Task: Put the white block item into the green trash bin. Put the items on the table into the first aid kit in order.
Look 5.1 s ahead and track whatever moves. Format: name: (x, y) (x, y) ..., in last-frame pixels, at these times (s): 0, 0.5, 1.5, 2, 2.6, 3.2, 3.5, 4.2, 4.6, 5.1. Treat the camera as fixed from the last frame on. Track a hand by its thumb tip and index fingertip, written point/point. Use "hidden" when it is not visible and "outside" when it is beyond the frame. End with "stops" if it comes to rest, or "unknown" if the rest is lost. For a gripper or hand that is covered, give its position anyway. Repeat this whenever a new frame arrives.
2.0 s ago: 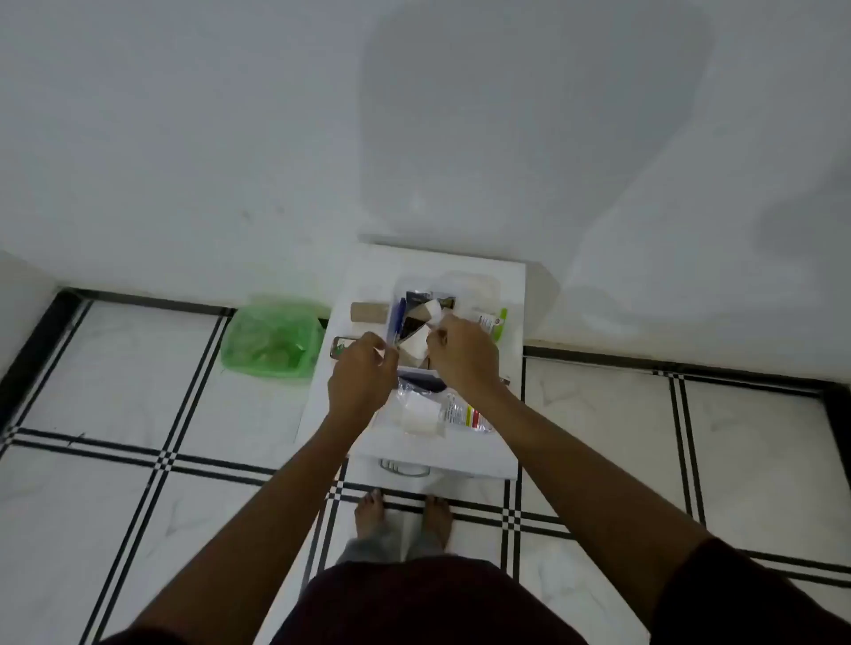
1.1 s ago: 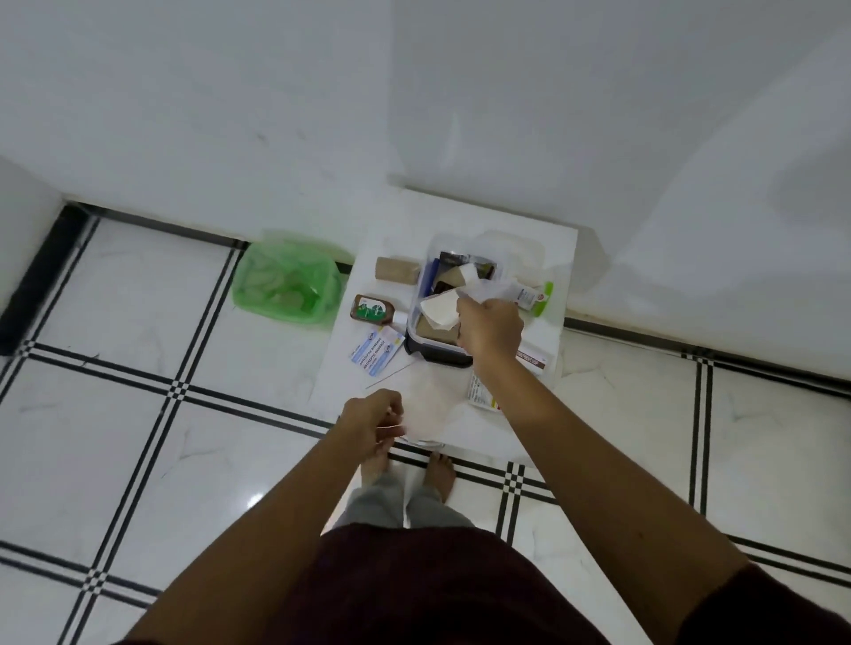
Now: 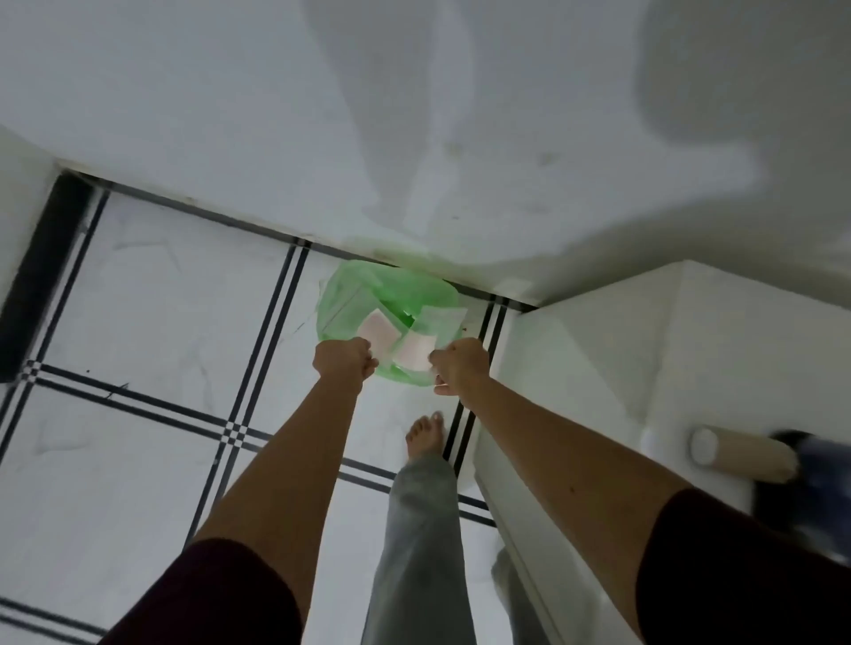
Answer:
white gauze pad in clear wrapper: (378, 332) (400, 328) stops
tan bandage roll: (745, 455) (745, 455) (745, 455) (766, 460) (791, 426) outside outside outside outside outside
brown antiseptic bottle with green label: (695, 530) (695, 530) (695, 530) (695, 530) (695, 530) (695, 530) (695, 530) (695, 530) (695, 530) (721, 541)
left hand: (372, 346)/(366, 352) (391, 357)/(391, 355) outside (817, 518)/(820, 463) (833, 482)/(827, 436) outside outside outside outside (704, 588)/(703, 517)
right hand: (430, 362)/(437, 362) (446, 369)/(448, 368) outside outside outside outside outside outside outside outside

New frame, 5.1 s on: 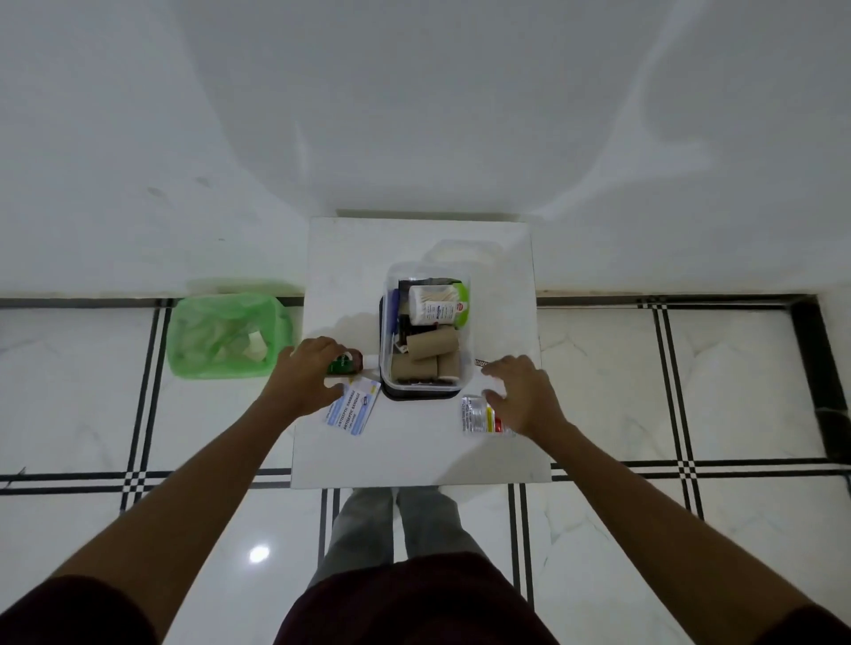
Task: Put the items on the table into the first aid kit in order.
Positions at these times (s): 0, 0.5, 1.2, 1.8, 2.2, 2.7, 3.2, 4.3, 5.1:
brown antiseptic bottle with green label: (346, 362) (338, 352) (438, 365) (435, 371) (427, 372) (427, 372) (427, 372) hidden hidden
silver medicine strip with red and yellow stripes: (484, 415) (485, 404) (518, 371) (509, 347) (448, 327) (404, 346) (423, 349) stops
blue and white packet: (352, 404) (352, 404) (352, 404) (352, 404) (352, 404) (352, 402) (317, 336) (406, 326) (395, 329)
slim white box with dark red stripe: (489, 362) (489, 362) (489, 362) (489, 362) (489, 362) (489, 362) (489, 362) (492, 364) (414, 310)
left hand: (341, 391)/(341, 354) (339, 372)/(335, 342) (428, 374)/(447, 343) (425, 365)/(430, 358) (359, 396)/(355, 365) (356, 412)/(331, 394) (321, 336)/(307, 343) (421, 344)/(400, 326) (371, 316)/(383, 320)
right hand: (486, 391)/(485, 371) (487, 408)/(488, 403) (521, 366)/(521, 358) (525, 337)/(522, 327) (450, 329)/(447, 326) (419, 374)/(424, 372) (500, 346)/(501, 328) (499, 381)/(500, 364) (406, 333)/(426, 332)

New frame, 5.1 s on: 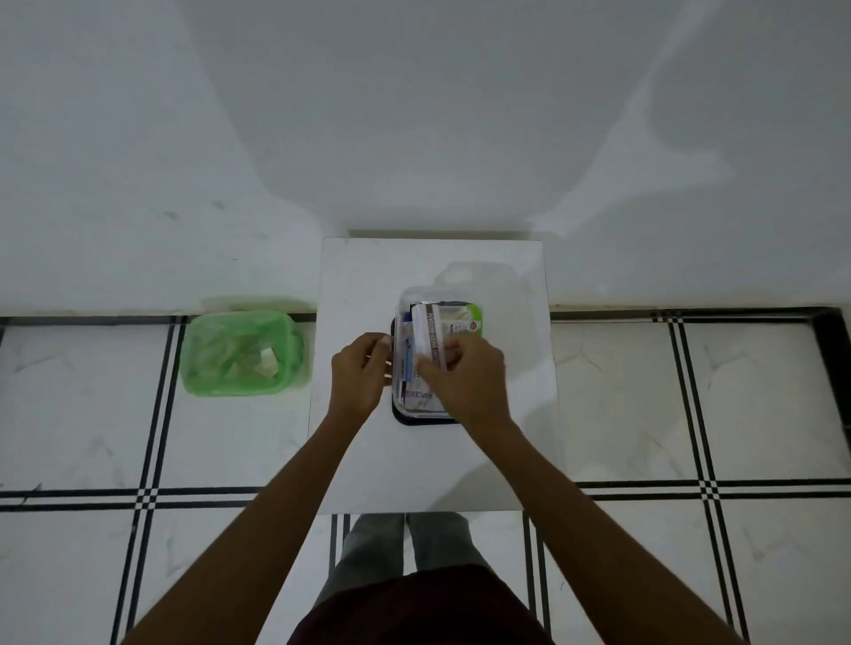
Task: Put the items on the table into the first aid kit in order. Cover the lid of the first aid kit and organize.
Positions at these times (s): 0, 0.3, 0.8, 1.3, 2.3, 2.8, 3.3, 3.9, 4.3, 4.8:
tan bandage roll: (450, 359) (450, 359) (450, 359) (395, 350) hidden hidden hidden hidden hidden hidden
white bottle with green cap: (457, 321) (457, 321) (457, 321) (397, 318) hidden hidden hidden hidden hidden hidden
silver medicine strip with red and yellow stripes: (423, 395) (423, 395) (423, 395) (392, 388) hidden hidden hidden hidden hidden hidden
slim white box with dark red stripe: (428, 335) (412, 340) (414, 348) (356, 344) hidden hidden hidden hidden hidden hidden
clear plastic first aid box: (440, 352) (440, 352) (438, 355) (385, 349) (431, 359) (423, 351) (425, 355) (424, 355) (427, 351) (428, 345)
black lid with first aid label: (423, 419) (423, 419) (423, 419) (443, 368) (429, 350) (422, 347) (423, 352) (422, 349) (426, 346) (426, 339)
left hand: (383, 339)/(396, 343) (383, 343)/(393, 342) (397, 353)/(399, 356) (338, 352)/(342, 352) (386, 347)/(376, 333) (386, 361)/(373, 340) (387, 374)/(371, 350) (368, 351)/(392, 371) (376, 336)/(383, 361) (380, 315)/(390, 339)
right hand: (419, 358)/(439, 357) (408, 351)/(421, 340) (477, 342)/(477, 337) (464, 390)/(479, 402) (417, 362)/(421, 359) (465, 345)/(470, 360) (465, 356)/(472, 361) (465, 341)/(465, 360) (468, 336)/(467, 355) (469, 311)/(468, 332)

